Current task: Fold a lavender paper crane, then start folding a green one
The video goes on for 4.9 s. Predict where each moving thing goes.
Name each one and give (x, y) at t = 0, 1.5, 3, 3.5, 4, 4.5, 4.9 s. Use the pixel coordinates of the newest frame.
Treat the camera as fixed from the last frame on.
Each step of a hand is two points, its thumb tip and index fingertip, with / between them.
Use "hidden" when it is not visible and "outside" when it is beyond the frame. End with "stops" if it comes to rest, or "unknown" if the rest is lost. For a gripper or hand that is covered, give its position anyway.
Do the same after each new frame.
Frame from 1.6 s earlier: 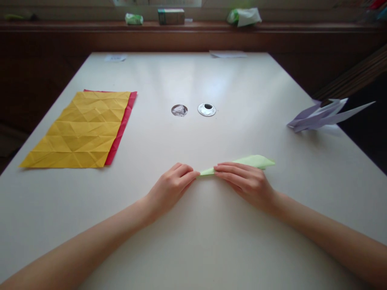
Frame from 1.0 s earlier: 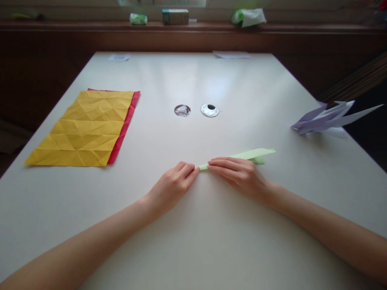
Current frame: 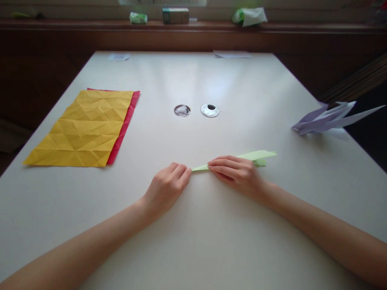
light green folded paper: (244, 158) (246, 160) (249, 160) (247, 160) (244, 160) (247, 167) (252, 172)
left hand: (182, 175)/(187, 177) (186, 172)/(190, 173) (184, 172)/(191, 170) (192, 169)/(193, 173) (195, 171)/(199, 171) (196, 175)/(198, 177) (196, 176)/(201, 178)

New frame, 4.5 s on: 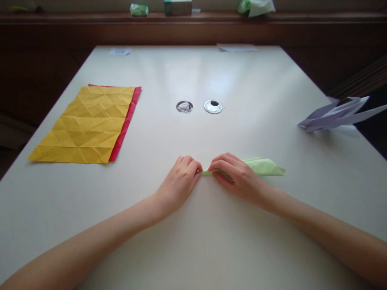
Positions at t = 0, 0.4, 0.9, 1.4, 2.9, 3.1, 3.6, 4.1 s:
light green folded paper: (252, 165) (257, 170) (259, 174) (255, 168) (257, 245) (256, 244) (253, 242) (252, 241)
left hand: (199, 173)/(201, 174) (199, 174)/(204, 175) (201, 176)/(205, 180) (201, 177)/(203, 181) (212, 175)/(216, 173) (213, 177)/(218, 176) (210, 178)/(211, 176) (209, 178)/(208, 179)
right hand: (217, 172)/(211, 174) (217, 173)/(210, 176) (219, 176)/(212, 181) (219, 175)/(210, 177) (216, 192)/(225, 199) (219, 195)/(227, 202) (219, 198)/(226, 203) (219, 199)/(226, 205)

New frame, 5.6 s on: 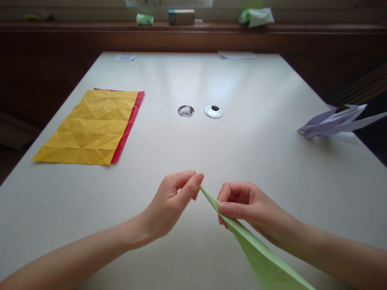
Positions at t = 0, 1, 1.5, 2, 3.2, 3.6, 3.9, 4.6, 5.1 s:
light green folded paper: (254, 250) (248, 234) (242, 222) (232, 218) (197, 187) (200, 193) (215, 237) (219, 245) (214, 241)
left hand: (202, 173)/(189, 199) (216, 187)/(214, 190) (212, 179)/(210, 186) (207, 179)/(201, 202) (186, 157)/(168, 169) (185, 158)/(166, 169) (209, 185)/(195, 202) (186, 157)/(174, 172) (210, 187)/(194, 204)
right hand: (219, 210)/(224, 212) (213, 202)/(212, 208) (214, 200)/(212, 207) (215, 194)/(207, 206) (213, 202)/(212, 217) (217, 208)/(221, 226) (210, 199)/(210, 213) (209, 222)/(221, 226) (206, 210)/(216, 221)

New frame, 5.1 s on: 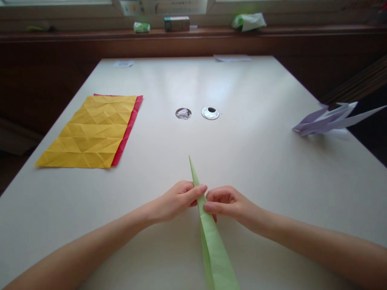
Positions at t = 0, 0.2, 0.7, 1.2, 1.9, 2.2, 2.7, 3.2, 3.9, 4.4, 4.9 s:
light green folded paper: (212, 238) (211, 241) (212, 243) (211, 243) (191, 192) (192, 190) (206, 198) (190, 177) (207, 186) (206, 181) (210, 181)
left hand: (207, 186)/(192, 203) (196, 171)/(188, 191) (188, 174)/(185, 198) (188, 168)/(183, 189) (178, 150)/(165, 167) (174, 148)/(162, 164) (188, 158)/(174, 180) (169, 146)/(158, 164) (188, 158)/(199, 164) (198, 169)/(201, 170) (205, 181)/(202, 172)
right hand: (203, 208)/(214, 218) (203, 217)/(213, 224) (205, 223)/(219, 232) (205, 222)/(218, 232) (206, 206)/(218, 216) (208, 198)/(222, 210) (204, 207)/(203, 214) (206, 209)/(205, 208) (211, 189)/(204, 188) (217, 182)/(208, 175) (217, 184)/(218, 185)

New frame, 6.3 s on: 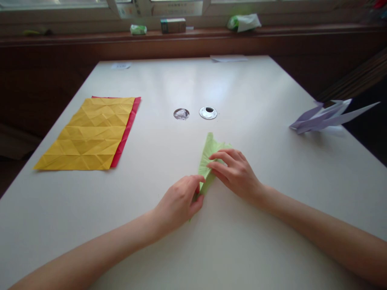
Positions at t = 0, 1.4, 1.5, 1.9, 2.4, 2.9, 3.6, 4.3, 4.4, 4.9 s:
light green folded paper: (206, 168) (205, 175) stops
left hand: (199, 193)/(205, 185) (194, 200)/(203, 193) (193, 204)/(202, 197) (193, 213)/(203, 203) (186, 226)/(201, 218) (188, 237)/(210, 234) (183, 214)/(205, 207) (184, 213)/(206, 205) (185, 211)/(207, 203) (183, 201)/(202, 190)
right hand: (215, 166)/(210, 166) (217, 209)/(208, 189) (217, 215)/(207, 191) (222, 239)/(206, 198) (234, 259)/(207, 216) (237, 258)/(208, 230) (228, 230)/(206, 201) (230, 224)/(207, 204) (229, 223)/(206, 199) (228, 214)/(207, 186)

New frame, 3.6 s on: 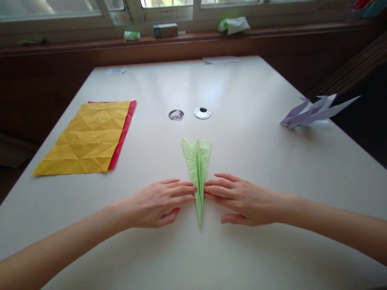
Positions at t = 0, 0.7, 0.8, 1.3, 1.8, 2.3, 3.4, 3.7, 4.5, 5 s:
left hand: (180, 210)/(200, 202) (181, 209)/(202, 201) (181, 207)/(202, 198) (180, 198)/(197, 187) (180, 189)/(195, 178) (178, 175)/(190, 169) (184, 171)/(189, 167) (186, 166)/(187, 165) (184, 163)/(188, 159) (186, 166)/(184, 171)
right hand: (223, 222)/(201, 197) (224, 217)/(202, 199) (223, 216)/(202, 195) (223, 208)/(202, 183) (223, 196)/(203, 175) (222, 184)/(204, 166) (220, 182)/(203, 159) (218, 174)/(205, 161) (217, 168)/(206, 159) (216, 168)/(206, 157)

